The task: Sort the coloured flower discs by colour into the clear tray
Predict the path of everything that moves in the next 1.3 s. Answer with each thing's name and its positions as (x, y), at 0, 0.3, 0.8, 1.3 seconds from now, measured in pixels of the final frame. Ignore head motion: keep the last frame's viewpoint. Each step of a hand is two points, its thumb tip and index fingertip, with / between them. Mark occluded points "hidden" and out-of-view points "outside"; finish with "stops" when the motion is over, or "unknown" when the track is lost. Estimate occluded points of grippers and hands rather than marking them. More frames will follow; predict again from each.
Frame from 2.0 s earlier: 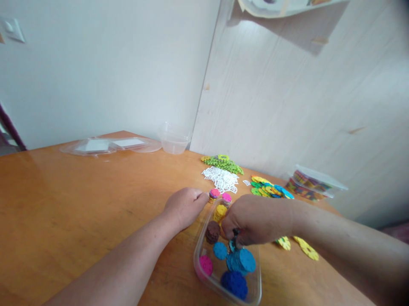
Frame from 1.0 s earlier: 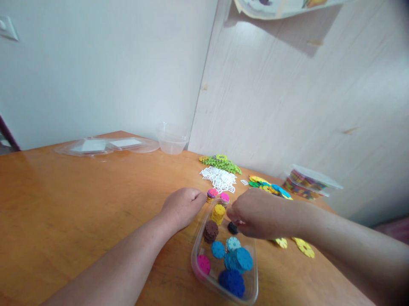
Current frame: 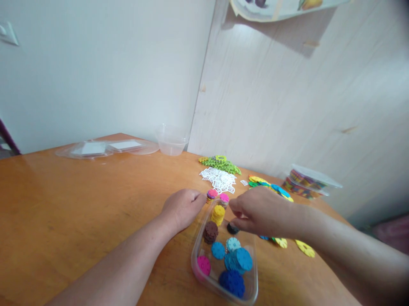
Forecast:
clear plastic tray: (225, 252) (225, 252) (224, 251) (230, 244)
right hand: (237, 220)/(246, 219) (257, 227)/(254, 229) (258, 258)/(249, 250) (239, 276)/(248, 278)

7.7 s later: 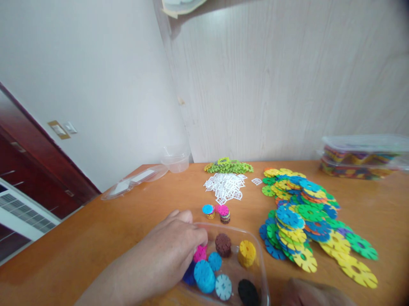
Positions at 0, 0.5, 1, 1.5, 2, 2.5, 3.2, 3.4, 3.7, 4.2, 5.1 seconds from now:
clear plastic tray: (224, 268) (220, 268) (220, 271) (225, 279) (223, 286) (224, 288) (225, 290) (225, 290) (224, 290) (224, 290) (223, 283)
left hand: (199, 243)/(193, 261) (207, 217)/(207, 221) (207, 227)/(209, 228) (204, 241)/(210, 236) (203, 245)/(210, 240) (202, 246)/(209, 242) (203, 246)/(209, 243) (202, 247)/(209, 244) (201, 238)/(205, 242) stops

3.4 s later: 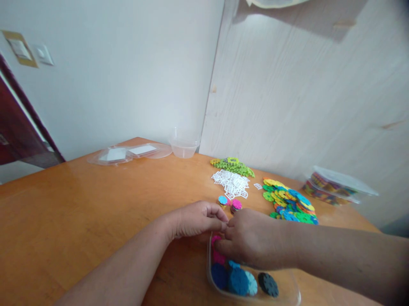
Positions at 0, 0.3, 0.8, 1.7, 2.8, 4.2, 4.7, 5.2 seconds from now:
pink flower disc: (231, 203) (231, 203) (231, 203) (231, 203) (231, 203) (231, 203) (227, 202) (226, 219)
light blue flower disc: (222, 200) (222, 200) (222, 200) (223, 200) (236, 201) (252, 281) stops
pink flower disc: (218, 254) (219, 245) (216, 242) stops
left hand: (228, 230)/(229, 229) (228, 222)/(227, 227) (226, 221)/(227, 226) stops
right hand: (232, 254)/(233, 253) (231, 246)/(233, 244) (232, 248)/(235, 250) (226, 206)/(222, 197) (242, 203)/(240, 206) (245, 207)/(238, 203) (229, 207)/(230, 198) (235, 225)/(230, 218)

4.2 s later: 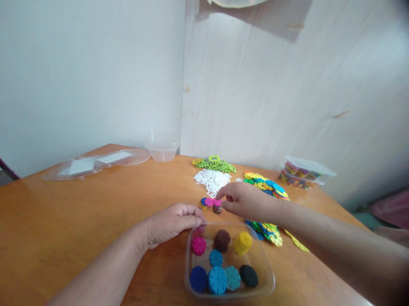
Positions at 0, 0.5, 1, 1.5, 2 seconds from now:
pink flower disc: (210, 201) (208, 202) (203, 221) (200, 245) (198, 245)
right hand: (224, 205)/(218, 202) (210, 207)/(211, 197) (211, 227)/(207, 220) (208, 250)/(211, 246) (212, 228)/(213, 229)

